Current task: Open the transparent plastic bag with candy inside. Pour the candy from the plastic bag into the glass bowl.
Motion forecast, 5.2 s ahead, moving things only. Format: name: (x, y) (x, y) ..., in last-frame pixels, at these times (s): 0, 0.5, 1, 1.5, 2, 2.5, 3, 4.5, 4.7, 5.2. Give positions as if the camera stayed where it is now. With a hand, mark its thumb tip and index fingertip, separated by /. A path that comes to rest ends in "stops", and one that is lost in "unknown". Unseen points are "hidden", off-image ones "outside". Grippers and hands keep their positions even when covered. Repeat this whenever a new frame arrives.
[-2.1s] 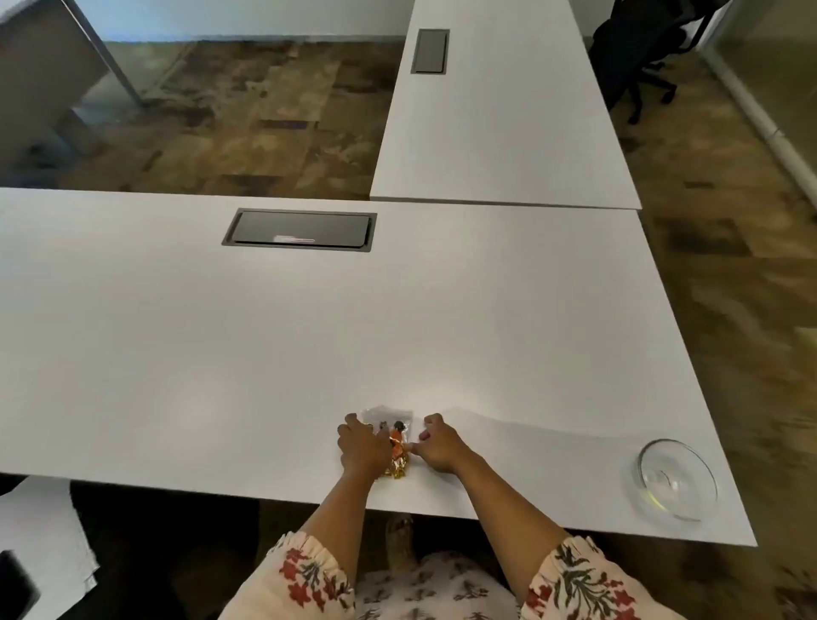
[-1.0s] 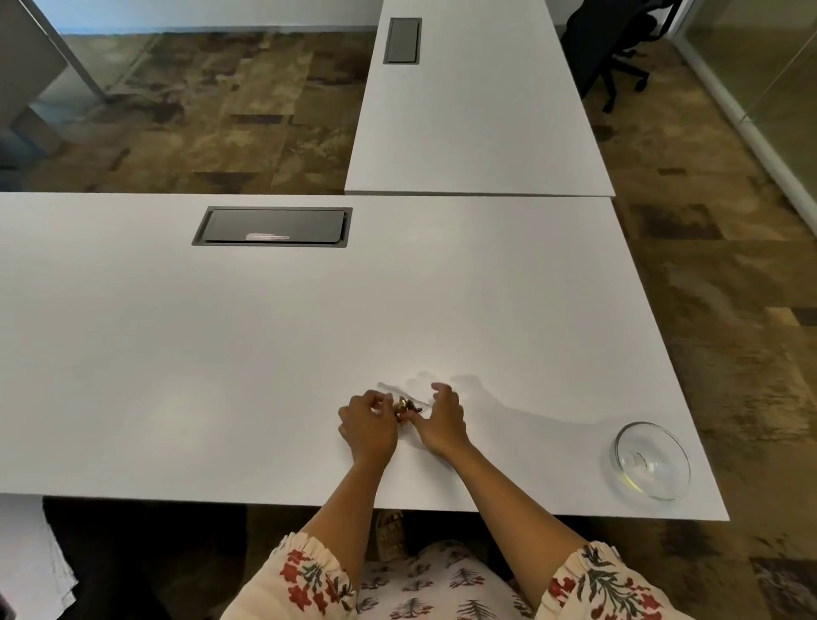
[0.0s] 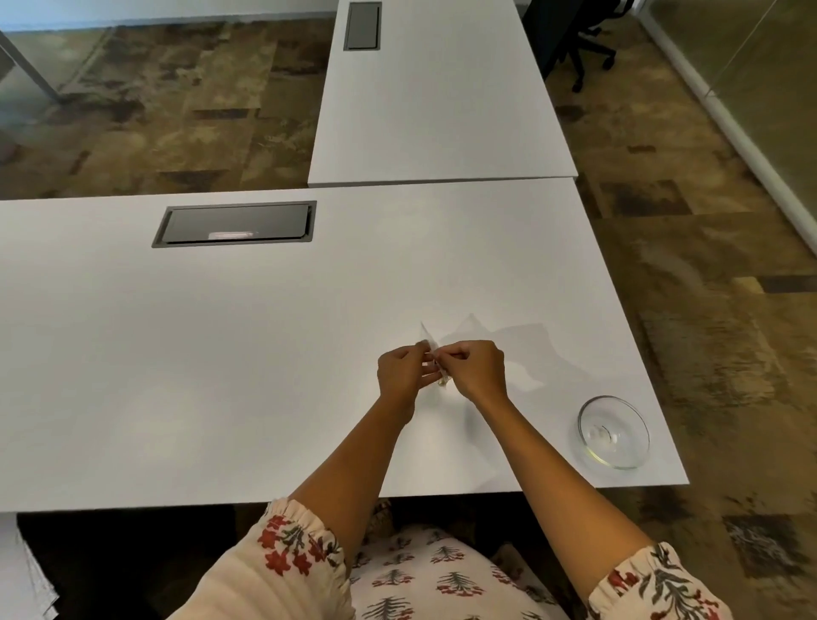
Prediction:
transparent plastic bag: (435, 355) (448, 356) (458, 354) (463, 350) (463, 346) (468, 350) (482, 354) (651, 428) (652, 433) (647, 423)
orange wrapped candies: (440, 376) (452, 375) (462, 376) (466, 372) (466, 366) (466, 362) (472, 367) (656, 439) (648, 440) (604, 431)
left hand: (426, 349)/(434, 353) (439, 353)/(446, 356) (455, 349)/(458, 352) (455, 350)/(461, 352) (456, 348)/(464, 350) (454, 343)/(450, 360) (469, 342)/(456, 348) (575, 449)/(580, 422) (575, 464)/(588, 431) (570, 480)/(588, 439)
right hand: (437, 349)/(436, 352) (456, 350)/(448, 356) (460, 345)/(459, 352) (468, 342)/(464, 350) (473, 341)/(468, 345) (485, 344)/(490, 337) (510, 341)/(506, 352) (682, 427)/(662, 426) (682, 430)/(665, 434) (662, 415)/(659, 422)

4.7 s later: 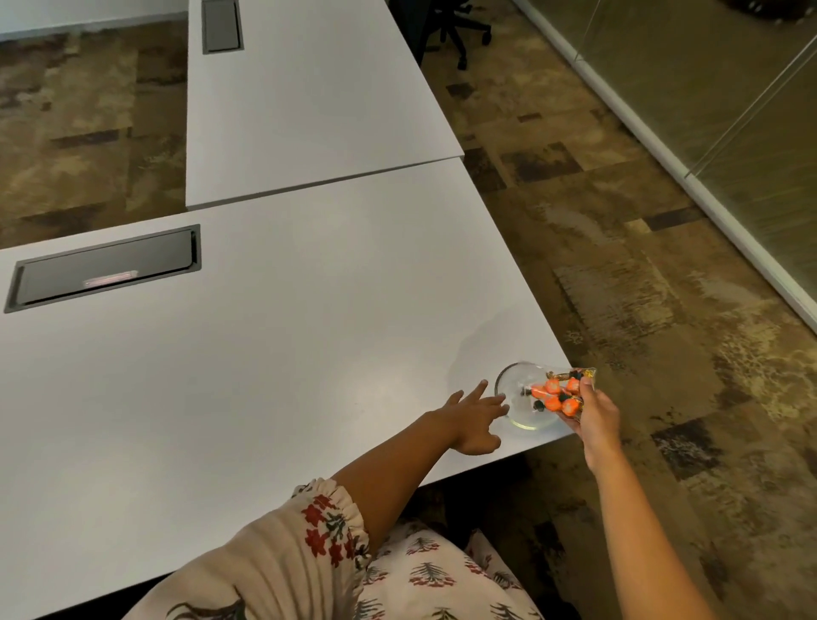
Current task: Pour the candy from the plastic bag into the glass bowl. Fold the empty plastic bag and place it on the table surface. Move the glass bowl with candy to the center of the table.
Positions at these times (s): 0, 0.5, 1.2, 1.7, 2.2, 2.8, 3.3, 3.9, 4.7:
transparent plastic bag: (559, 389) (551, 383) (571, 361) (483, 356) (391, 355) (302, 396) (282, 444) (267, 442) (267, 442)
orange wrapped candies: (558, 395) (517, 398) stops
left hand: (493, 437)/(503, 402) (494, 454)/(505, 409) (494, 441)/(492, 401) (447, 355)/(446, 370) (355, 371)/(354, 368) (264, 410)/(260, 400) (241, 462)/(245, 452) (293, 388)/(280, 384) (473, 342)/(479, 349)
right hand: (582, 380)/(571, 386) (561, 372)/(562, 377) (600, 358)/(586, 356) (504, 347)/(490, 345) (409, 359)/(412, 352) (352, 394)/(353, 393) (350, 395)/(348, 397) (430, 370)/(412, 371) (579, 381)/(556, 374)

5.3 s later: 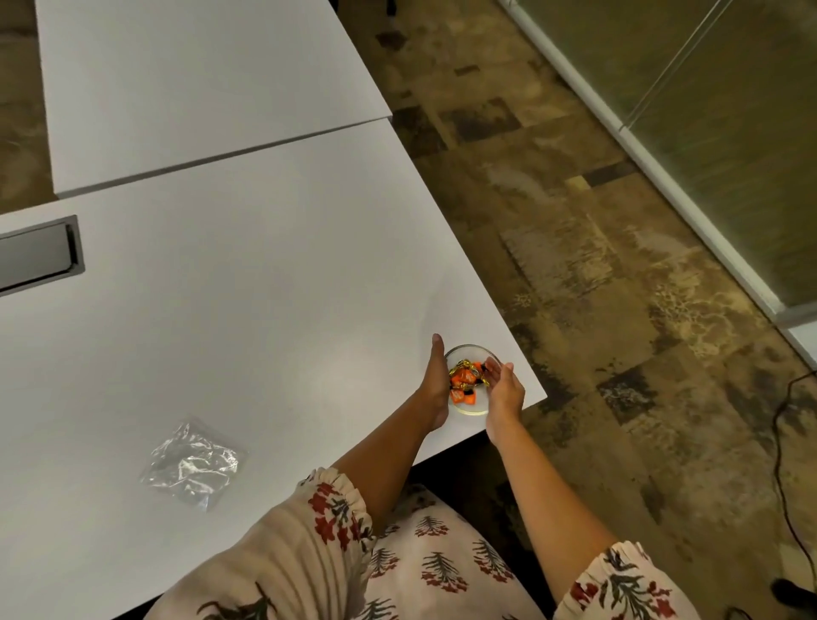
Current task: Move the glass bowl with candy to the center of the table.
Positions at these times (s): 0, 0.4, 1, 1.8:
orange wrapped candies: (466, 381) (438, 358) (317, 330) (252, 301)
glass bowl: (471, 380) (442, 358) (318, 326) (250, 298)
left hand: (441, 336)/(468, 359) (402, 319)/(428, 334) (261, 299)/(304, 313) (182, 278)/(231, 294)
right hand: (506, 366)/(481, 366) (474, 343)/(452, 343) (357, 301)/(329, 305) (282, 271)/(267, 280)

